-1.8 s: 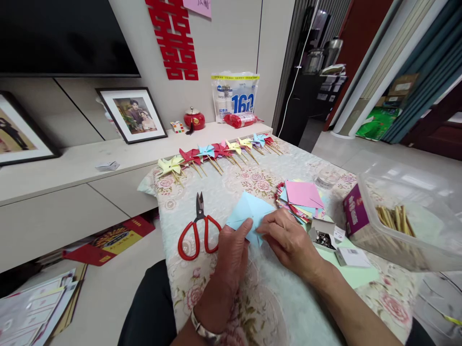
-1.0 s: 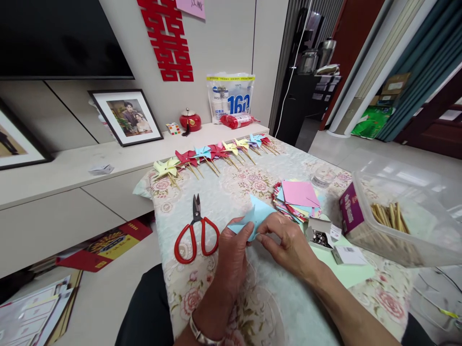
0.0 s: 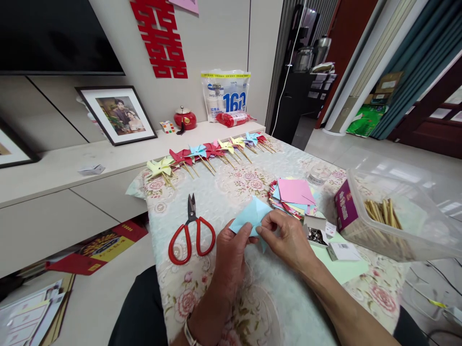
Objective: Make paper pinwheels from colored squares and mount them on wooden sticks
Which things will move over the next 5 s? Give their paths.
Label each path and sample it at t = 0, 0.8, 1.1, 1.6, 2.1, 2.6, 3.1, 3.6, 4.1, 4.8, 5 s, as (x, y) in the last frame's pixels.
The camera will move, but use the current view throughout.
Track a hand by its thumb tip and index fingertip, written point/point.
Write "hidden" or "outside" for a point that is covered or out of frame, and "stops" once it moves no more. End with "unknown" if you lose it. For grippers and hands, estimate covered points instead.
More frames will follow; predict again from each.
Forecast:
light blue paper square (pinwheel): (253, 219) (252, 221) (255, 225) (260, 234) (261, 231) (258, 226) (249, 227) (243, 225) (246, 224) (251, 226) (251, 227)
left hand: (255, 222)/(253, 219) (253, 223)/(249, 221) (257, 227)/(252, 224) (258, 235)/(258, 229) (263, 234)/(252, 214) (264, 229)/(260, 220) (252, 226)/(250, 220) (246, 224)/(245, 220) (252, 228)/(250, 224) (256, 231)/(253, 226) (256, 231)/(253, 226)
right hand: (260, 227)/(266, 234) (265, 220)/(269, 219) (269, 218)/(271, 192) (265, 235)/(260, 204) (265, 230)/(264, 199) (259, 226)/(263, 196) (269, 217)/(268, 204) (263, 230)/(252, 234) (257, 238)/(257, 243) (258, 234)/(265, 241) (259, 235)/(267, 242)

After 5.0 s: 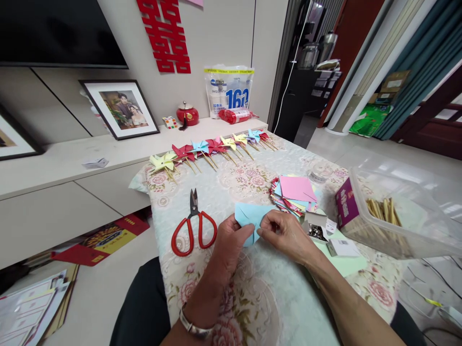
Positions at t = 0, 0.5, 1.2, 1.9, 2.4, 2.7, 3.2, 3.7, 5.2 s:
light blue paper square (pinwheel): (253, 221) (254, 222) (255, 222) (265, 240) (266, 232) (266, 218) (260, 218) (257, 220) (260, 230)
left hand: (257, 225)/(254, 221) (258, 227)/(255, 222) (256, 227)/(255, 226) (264, 245)/(267, 242) (260, 226)/(261, 230) (267, 222)/(265, 212) (264, 221)/(259, 212) (260, 223)/(259, 212) (265, 232)/(262, 224)
right hand: (261, 229)/(268, 236) (260, 231)/(267, 237) (271, 215)/(277, 221) (269, 243)/(255, 208) (271, 235)/(259, 204) unknown

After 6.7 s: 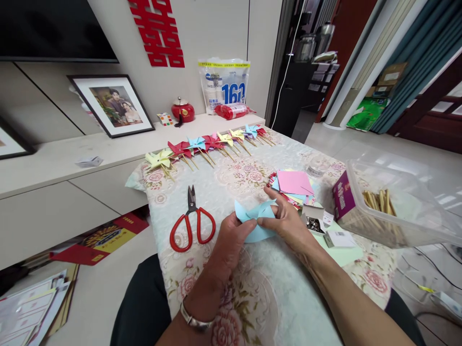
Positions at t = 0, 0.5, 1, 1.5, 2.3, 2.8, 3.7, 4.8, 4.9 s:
light blue paper square (pinwheel): (256, 219) (248, 216) (242, 216) (244, 216) (249, 220) (250, 220) (251, 220) (260, 236) (260, 237)
left hand: (260, 221)/(259, 212) (248, 214)/(247, 210) (243, 213)/(242, 213) (248, 216)/(247, 215) (256, 220)/(252, 217) (255, 220)/(252, 216) (255, 221)/(252, 219) (263, 239)/(262, 240) (263, 240)/(262, 241)
right hand: (258, 221)/(263, 189) (265, 205)/(265, 198) (257, 223)/(247, 226) (254, 226)/(257, 232) (260, 225)/(265, 229) (264, 227)/(266, 229) (262, 227)/(265, 231) (266, 239)/(249, 205) (268, 240)/(248, 206)

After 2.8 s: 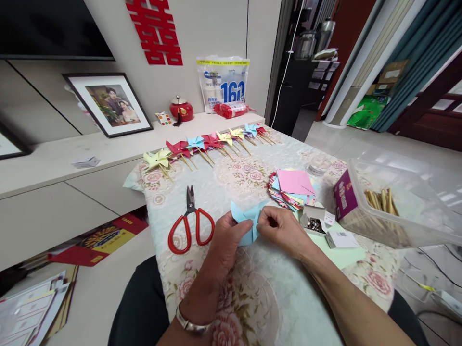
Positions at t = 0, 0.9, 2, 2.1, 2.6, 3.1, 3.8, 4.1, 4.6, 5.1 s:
light blue paper square (pinwheel): (250, 221) (251, 221) (260, 238) (260, 239) (261, 240) (260, 217) (253, 221) (254, 223) (254, 222) (245, 220)
left hand: (256, 221)/(252, 217) (256, 222)/(252, 220) (263, 241)/(262, 241) (264, 241)/(263, 242) (264, 243)/(265, 241) (259, 223)/(261, 218) (256, 221)/(255, 220) (257, 227)/(256, 224) (259, 225)/(258, 221) (246, 218)/(246, 214)
right hand: (265, 228)/(266, 230) (263, 228)/(265, 232) (266, 241)/(249, 205) (268, 242)/(248, 206) (271, 244)/(247, 211) (266, 221)/(262, 187) (259, 224)/(256, 190) (260, 225)/(258, 190) (258, 224)/(257, 192) (258, 220)/(255, 198)

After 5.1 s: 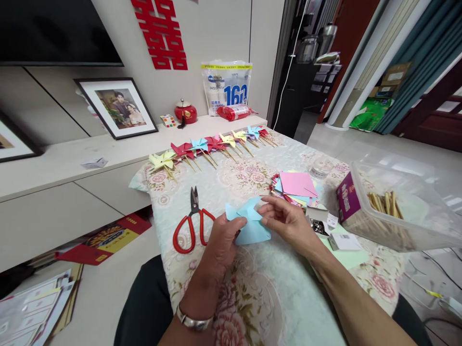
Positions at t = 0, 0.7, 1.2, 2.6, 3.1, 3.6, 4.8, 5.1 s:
light blue paper square (pinwheel): (248, 221) (246, 219) (247, 221) (254, 225) (253, 222) (256, 222) (257, 208) (262, 207)
left hand: (250, 219)/(249, 215) (245, 216)/(244, 214) (251, 219)/(249, 217) (260, 225)/(256, 225) (255, 222)/(253, 223) (260, 226)/(256, 226) (260, 209)/(255, 213) (264, 208)/(261, 211)
right hand: (261, 221)/(259, 199) (266, 222)/(256, 207) (261, 230)/(258, 233) (266, 226)/(266, 231) (265, 212)/(271, 218) (259, 226)/(261, 193) (324, 222)/(321, 231) (320, 223)/(315, 226)

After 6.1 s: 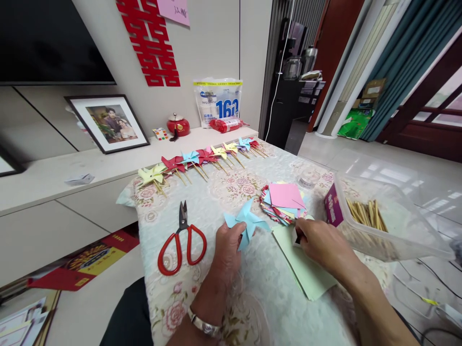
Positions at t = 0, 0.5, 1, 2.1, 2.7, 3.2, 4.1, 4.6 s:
small metal thumbtack: hidden hidden hidden hidden (267, 243) (261, 227) (256, 229) (258, 229)
left hand: (249, 224)/(244, 225) (248, 223)/(245, 226) (248, 224)/(245, 227) (247, 224)/(243, 227) (245, 222)/(243, 227) (249, 222)/(248, 218) (258, 227)/(256, 218) (258, 225)/(258, 219)
right hand: (309, 237)/(301, 237) (308, 235)/(303, 239) (308, 233)/(301, 238) (304, 227)/(308, 237) (266, 241)/(269, 249) (263, 224)/(264, 230) (258, 225)/(257, 229) (259, 224)/(260, 231)

